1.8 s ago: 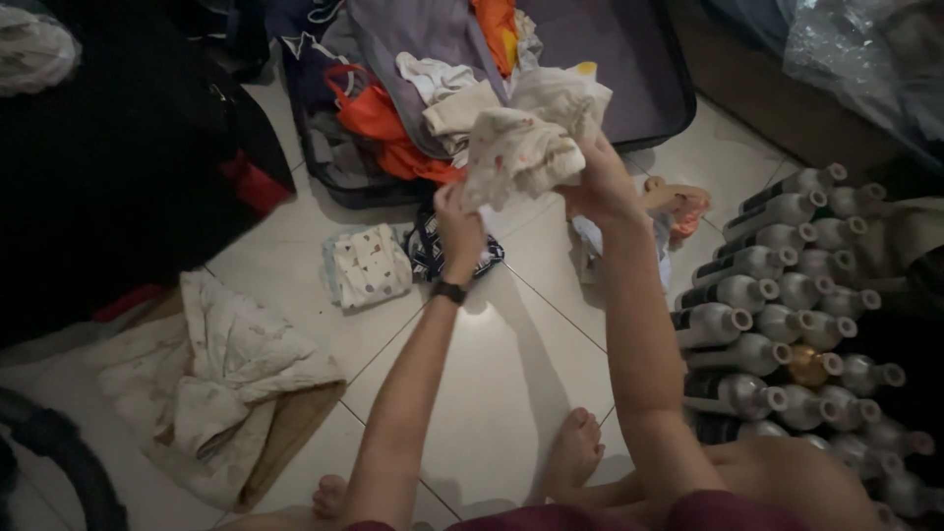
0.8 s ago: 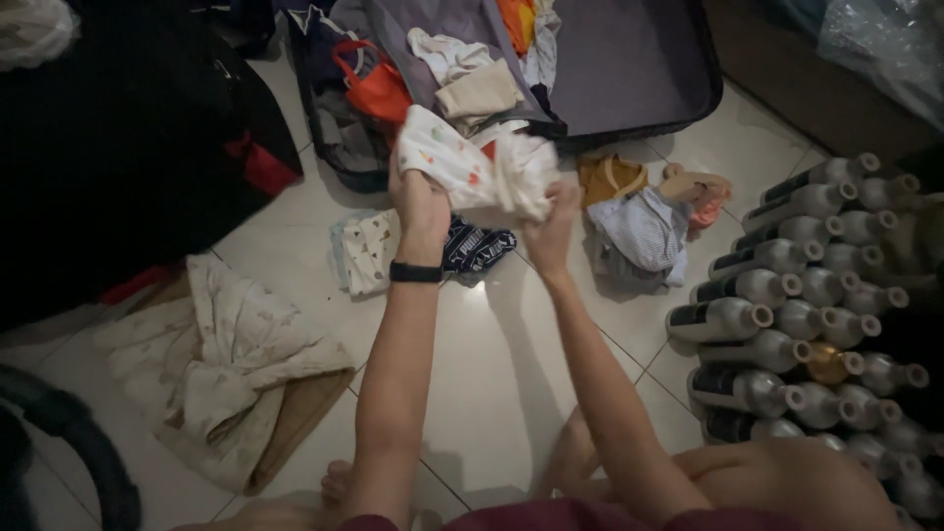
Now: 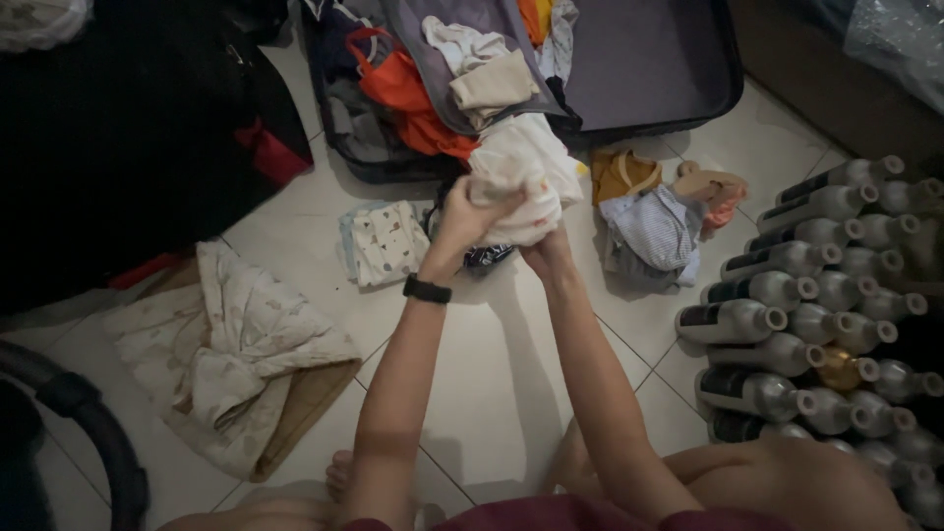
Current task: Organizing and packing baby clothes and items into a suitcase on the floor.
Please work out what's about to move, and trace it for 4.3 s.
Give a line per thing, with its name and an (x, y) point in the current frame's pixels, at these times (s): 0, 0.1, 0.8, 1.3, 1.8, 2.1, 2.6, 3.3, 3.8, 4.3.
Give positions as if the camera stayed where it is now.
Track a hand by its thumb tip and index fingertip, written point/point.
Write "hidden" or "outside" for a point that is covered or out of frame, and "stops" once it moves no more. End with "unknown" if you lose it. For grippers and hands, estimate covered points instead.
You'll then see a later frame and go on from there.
white baby garment with red print: (519, 180) (523, 185) (401, 181) (386, 205) (385, 219) (377, 220) stops
navy Puma-print garment: (484, 257) (484, 257) (484, 257) (484, 257) (484, 257) (484, 257) (484, 257) (484, 257) (512, 224) (500, 230)
beige folded garment: (493, 86) (493, 86) (493, 86) (493, 86) (489, 91) (485, 94) (531, 123) (593, 217) (709, 104) (708, 95)
left hand: (515, 194)/(488, 177) (523, 216)/(492, 183) (394, 220)/(406, 195) (351, 200)/(327, 178) (416, 217)/(395, 188) (433, 181)/(413, 163) (429, 122)/(446, 93) (575, 230)/(578, 204) (497, 211)/(494, 200) (473, 263)/(491, 233)
right hand: (543, 197)/(526, 181) (540, 196)/(526, 181) (398, 220)/(384, 179) (390, 260)/(367, 211) (504, 83)/(503, 70) (501, 115)/(495, 75) (565, 76)/(571, 86) (601, 210)/(592, 193) (729, 118)/(734, 77) (691, 127)/(698, 100)

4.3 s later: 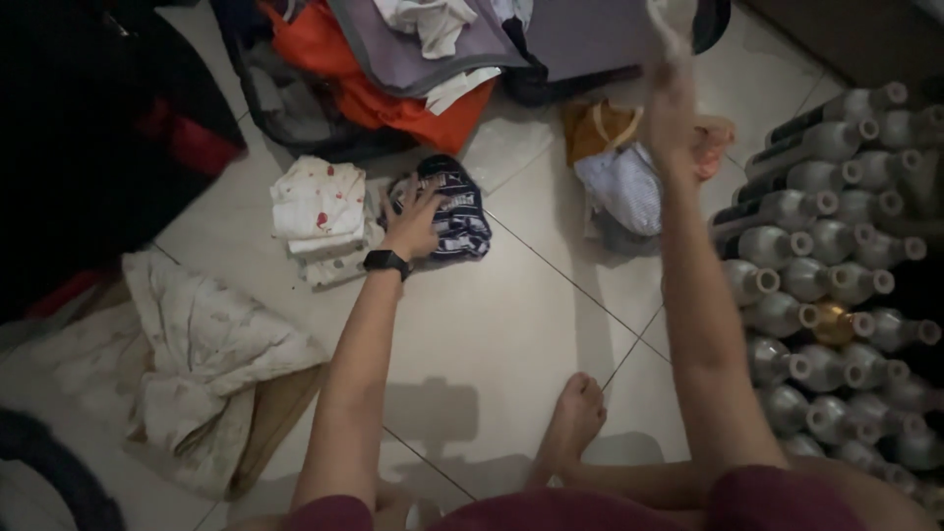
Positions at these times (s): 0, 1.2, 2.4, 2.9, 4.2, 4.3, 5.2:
navy Puma-print garment: (443, 211) (426, 206) (354, 239) stops
beige folded garment: (671, 27) (504, 189) hidden hidden hidden hidden hidden
mustard baby top with cream trim: (599, 128) (573, 114) (512, 193) stops
plain white baby garment: (428, 21) (428, 21) (440, 178) (481, 211) (495, 268) (488, 252) (453, 218)
left hand: (433, 238)/(449, 203) (462, 233)/(437, 187) (441, 182)/(449, 160) (464, 246)/(491, 223) (478, 273)/(511, 262) (481, 281)/(515, 272) (443, 240)/(446, 213)
right hand: (655, 67)/(662, 32) (538, 140)/(563, 115) (482, 266)/(447, 235) (513, 140)/(481, 106) (510, 205)/(496, 211) (493, 208)/(494, 152) (483, 200)/(456, 201)

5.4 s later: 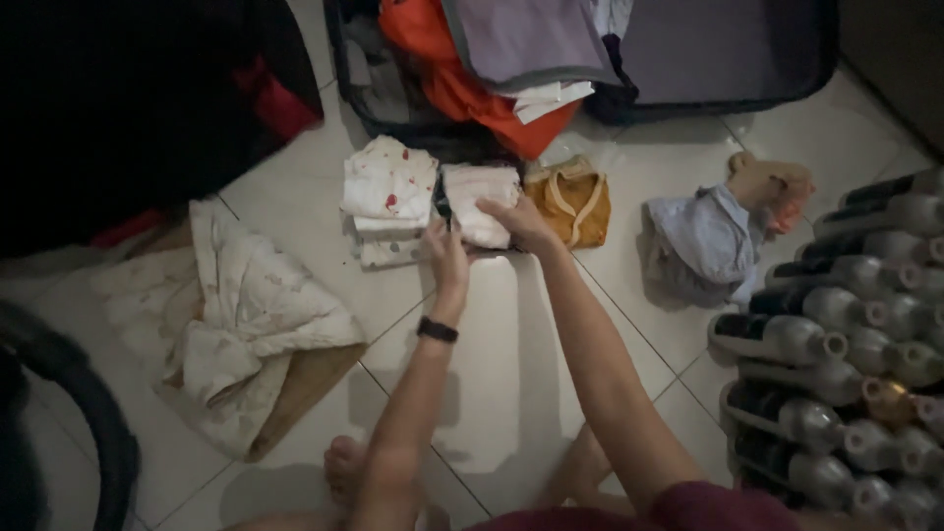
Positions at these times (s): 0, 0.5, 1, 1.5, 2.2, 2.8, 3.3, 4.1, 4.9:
orange and yellow baby garment: hidden outside outside outside outside (671, 252) (529, 266) (531, 268) (547, 265)
orange baby hat: hidden hidden hidden hidden outside outside outside (606, 13) (643, 129)
small grey-blue striped garment: hidden hidden outside outside outside (690, 179) (585, 235) stops
white baby shirt with black lettering: hidden hidden hidden hidden outside (617, 169) (537, 206) stops
pale blue dotted baby garment: hidden hidden (616, 33) (616, 33) outside (560, 316) (535, 345) stops
left hand: (465, 232)/(465, 217) (526, 178)/(516, 160) (521, 202)/(506, 183) (527, 212)/(511, 196) (516, 190)/(502, 176) (546, 189)/(542, 153) (566, 275)/(564, 240) (556, 279)/(558, 252) (603, 136)/(606, 138)
right hand: (480, 206)/(476, 193) (649, 88)/(644, 94) outside outside outside (640, 277)/(664, 231) (638, 69)/(642, 53) (599, 37)/(618, 15) (704, 99)/(641, 95)

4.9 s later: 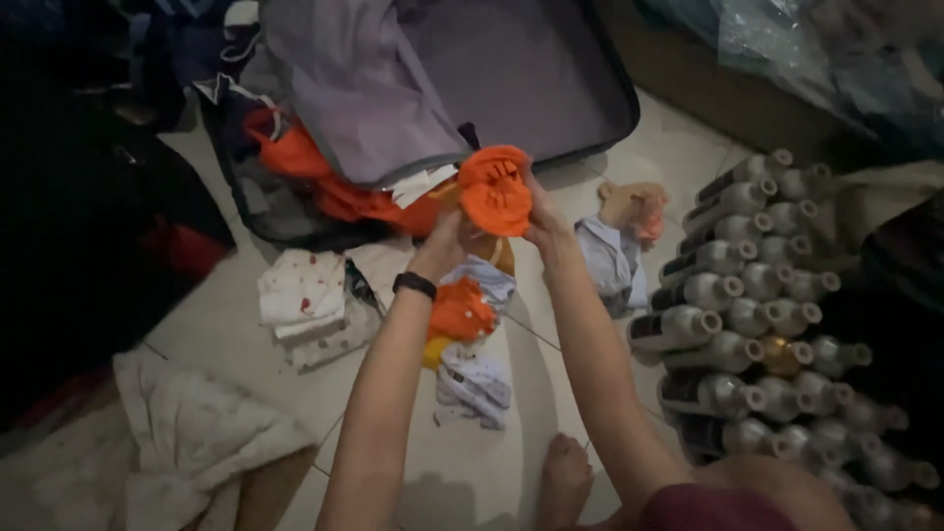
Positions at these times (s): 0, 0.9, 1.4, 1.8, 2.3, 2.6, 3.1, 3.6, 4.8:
orange and yellow baby garment: (459, 316) (459, 316) (459, 316) (459, 316) (467, 296) (460, 279) (443, 338) (362, 257) (391, 258)
orange baby hat: (496, 190) (635, 206) (599, 205) stops
small grey-blue striped garment: (484, 280) (484, 280) (484, 280) (484, 280) (484, 280) (484, 280) (484, 280) (490, 309) (473, 376)
white baby shirt with black lettering: (442, 269) (442, 269) (442, 269) (442, 269) (442, 269) (442, 269) (442, 269) (439, 301) (436, 369)
small cream patterned garment: hidden hidden hidden hidden hidden (408, 351) (417, 352) (425, 354) (448, 430)
left hand: (475, 200)/(482, 200) (596, 254)/(603, 237) (605, 298)/(604, 283) (499, 275)/(488, 272) (454, 316)/(447, 280) (448, 283)/(456, 264) (443, 310)/(419, 293) (338, 255)/(326, 252) (391, 271)/(373, 244)
right hand: (530, 159)/(488, 166) (660, 189)/(697, 173) (578, 212)/(611, 182) (510, 215)/(511, 209) (479, 267)/(476, 242) (493, 192)/(486, 165) (454, 335)/(439, 319) (461, 332)/(452, 314) (418, 274)/(425, 244)

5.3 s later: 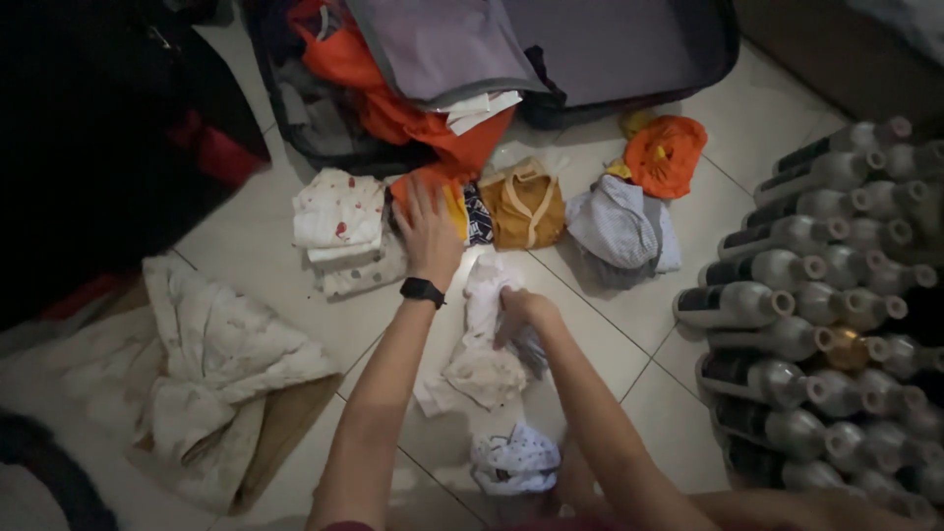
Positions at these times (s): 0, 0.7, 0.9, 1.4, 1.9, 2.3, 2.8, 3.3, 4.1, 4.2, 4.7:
orange and yellow baby garment: (435, 204) (424, 225) stops
small grey-blue striped garment: (529, 342) (536, 254) (528, 228) (502, 210) (438, 222) (340, 207) (491, 197) (637, 220) (623, 241) stops
white baby shirt with black lettering: (484, 295) (484, 295) (484, 295) (484, 295) (484, 295) (484, 295) (484, 295) (501, 280) (532, 222) (507, 210) (514, 209)
small cream patterned garment: (479, 378) (479, 378) (479, 378) (479, 378) (479, 378) (479, 378) (479, 378) (479, 378) (522, 292) (518, 291) (516, 275)
left hand: (451, 227)/(434, 182) (530, 249)/(515, 217) (546, 251)/(520, 187) (497, 202)/(492, 191) (454, 205)/(441, 197) (335, 222)/(312, 210) (490, 182)/(479, 156) (504, 323)/(482, 289) (522, 190)/(525, 152) (466, 163)/(492, 143) (470, 193)/(496, 182)
right hand: (501, 351)/(506, 313) (524, 204)/(527, 201) (526, 185)/(522, 182) (528, 179)/(535, 157) (474, 249)/(462, 201) (374, 263)/(342, 226) (483, 213)/(500, 182) (627, 243)/(620, 214) (546, 272)/(528, 237) (542, 272)/(527, 239) (583, 206)/(596, 197)

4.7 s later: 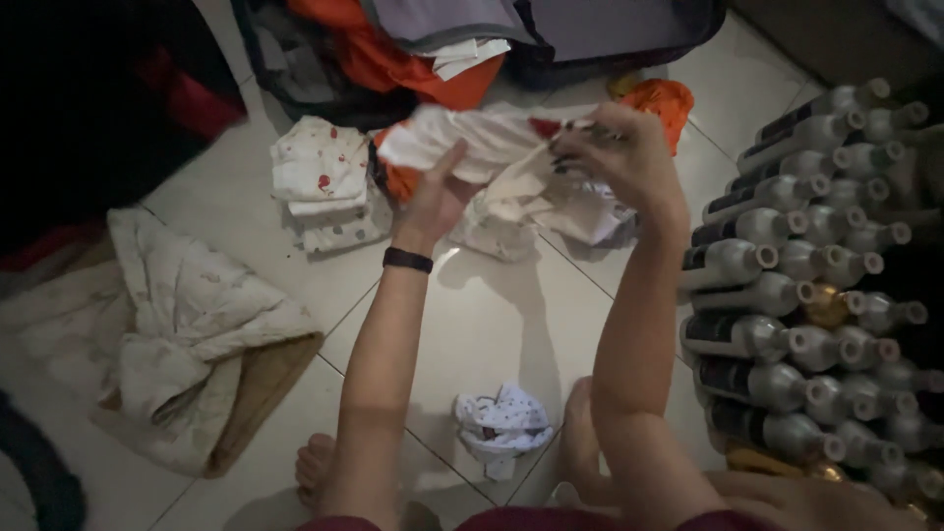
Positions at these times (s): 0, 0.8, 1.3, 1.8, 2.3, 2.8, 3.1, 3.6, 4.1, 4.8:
white baby shirt with black lettering: (494, 152) (544, 177) (468, 152) (436, 149) (410, 154) (403, 158) (411, 164) stops
small cream patterned garment: (497, 226) (508, 274) (481, 245) (489, 233) (482, 227) (503, 226) (563, 173) (566, 170) (616, 191) (698, 119)
pale blue dotted baby garment: (503, 425) (503, 425) (503, 425) (503, 425) (503, 425) (503, 425) (503, 425) (503, 425) (511, 431) (492, 226)
left hand: (450, 142)/(476, 134) (528, 205)/(538, 186) (466, 165)/(465, 152) (411, 167)/(416, 156) (441, 171)/(435, 115) (441, 164)/(434, 118) (489, 181)/(503, 172) (482, 188)/(488, 177) (518, 443)/(531, 383) (486, 202)/(492, 204)
right hand: (565, 147)/(577, 139) (538, 135)/(548, 110) (495, 215)/(488, 202) (455, 146)/(448, 124) (477, 203)/(491, 190) (517, 224)/(512, 221) (595, 182)/(572, 159) (588, 170)/(578, 162) (597, 215)/(604, 173) (686, 132)/(686, 118)

